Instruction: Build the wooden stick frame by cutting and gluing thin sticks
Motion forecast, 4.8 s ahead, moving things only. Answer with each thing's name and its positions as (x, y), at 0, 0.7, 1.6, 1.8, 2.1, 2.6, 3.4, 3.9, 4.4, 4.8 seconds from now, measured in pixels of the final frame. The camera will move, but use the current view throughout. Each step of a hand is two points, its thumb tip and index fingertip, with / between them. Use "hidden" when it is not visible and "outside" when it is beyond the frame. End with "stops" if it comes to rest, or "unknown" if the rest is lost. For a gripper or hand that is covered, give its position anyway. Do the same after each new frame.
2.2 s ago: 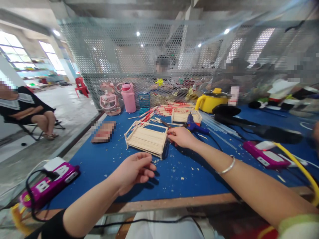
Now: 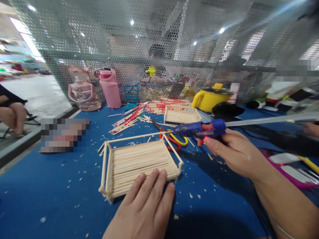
wooden stick frame: (141, 165) (142, 165) (129, 157) (126, 158) (124, 159) (122, 159) (123, 159) (139, 161) (128, 169) (143, 184)
blue hot glue gun: (202, 129) (199, 131) (190, 130) (192, 131) (195, 134) stops
left hand: (172, 225)/(173, 186) (175, 230)/(174, 188) (118, 188)/(146, 174) (128, 178)/(143, 164) (159, 135)/(153, 153) (163, 143)/(158, 157) (156, 140)/(154, 154) (142, 141)/(145, 136) (76, 124)/(100, 139) (72, 171)/(101, 166)
right hand: (203, 139)/(210, 152) (200, 139)/(206, 150) (202, 138)/(192, 124) (201, 137)/(193, 124) (160, 137)/(154, 133) (156, 141)/(152, 139) (158, 141)/(154, 131) (165, 142)/(160, 136) (164, 140)/(164, 144) (170, 116)/(160, 125)

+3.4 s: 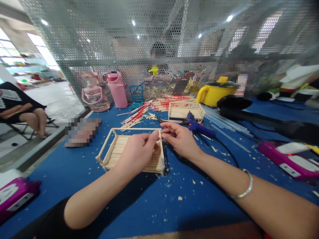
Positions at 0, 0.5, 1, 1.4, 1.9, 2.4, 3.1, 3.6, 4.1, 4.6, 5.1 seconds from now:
wooden stick frame: (132, 151) (146, 154) (136, 161) (148, 174) (150, 174) (156, 173) (155, 173) stops
blue hot glue gun: (197, 126) (197, 126) (197, 126) (197, 126) (195, 127) (191, 109) (190, 112) stops
left hand: (161, 133)/(160, 146) (148, 133)/(151, 129) (95, 121)/(113, 134) (95, 157)/(115, 156) (148, 145)/(147, 146) (149, 157)/(145, 146) (145, 135)/(143, 132) (150, 129)/(151, 130) (150, 129)/(148, 130) (150, 130)/(147, 133) (146, 127)/(144, 131)
right hand: (163, 135)/(159, 126) (169, 135)/(165, 130) (169, 134)/(169, 137) (173, 111)/(164, 121) (201, 135)/(197, 128) (199, 113)/(194, 108) (162, 126)/(159, 124) (159, 134)/(157, 138) (160, 133)/(157, 137) (160, 132)/(158, 136) (172, 116)/(166, 114)

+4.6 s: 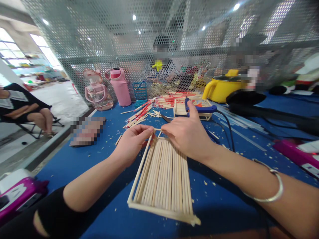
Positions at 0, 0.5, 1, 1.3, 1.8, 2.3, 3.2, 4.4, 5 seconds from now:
left hand: (157, 128)/(153, 131) (152, 125)/(150, 129) (183, 135)/(180, 131) (181, 132)/(180, 134) (179, 131)/(183, 135) (180, 132)/(184, 135) (156, 132)/(154, 127) (153, 135)/(152, 130) (153, 137)/(152, 130)
right hand: (167, 130)/(165, 134) (180, 113)/(173, 111) (184, 142)/(184, 135) (184, 141)/(183, 138) (184, 141)/(181, 136) (184, 141)/(183, 139) (184, 134)/(183, 133) (184, 134)/(183, 137) (186, 140)/(185, 131)

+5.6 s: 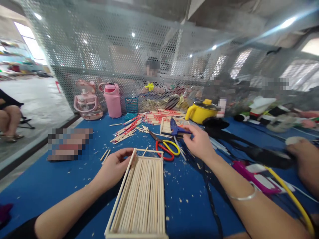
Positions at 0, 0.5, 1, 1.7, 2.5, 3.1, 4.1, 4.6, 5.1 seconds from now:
wooden stick frame: (141, 193) (137, 193) (138, 193) (137, 195) (138, 196) (138, 196) (133, 165) (128, 155) (125, 146)
blue hot glue gun: (178, 129) (189, 116) (188, 126) (188, 147) (190, 144) (188, 148) (208, 138) (201, 146) (198, 145)
left hand: (140, 154)/(139, 154) (135, 157)/(134, 155) stops
right hand: (184, 136)/(179, 129) (191, 122)/(191, 115) unknown

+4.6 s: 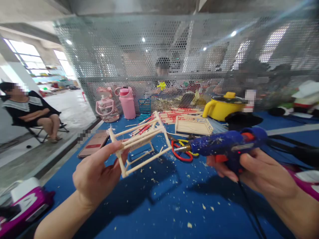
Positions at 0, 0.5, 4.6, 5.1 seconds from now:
wooden stick frame: (144, 154) (140, 145) (156, 173) (156, 176)
blue hot glue gun: (229, 145) (224, 144) hidden (212, 190)
right hand: (240, 154)/(218, 156) (231, 154)/(216, 157) unknown

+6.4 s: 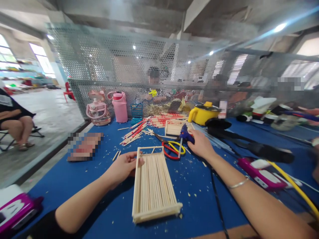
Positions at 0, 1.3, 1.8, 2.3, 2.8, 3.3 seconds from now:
left hand: (148, 159)/(147, 153) (140, 161)/(141, 148) (140, 161)/(142, 149) (139, 161)/(141, 149) (142, 163)/(141, 152) (134, 158)/(139, 150)
right hand: (189, 140)/(188, 131) (169, 154)/(166, 152) (166, 157)/(164, 154) (166, 156)/(165, 155) (167, 159)/(165, 152) (171, 162)/(166, 150)

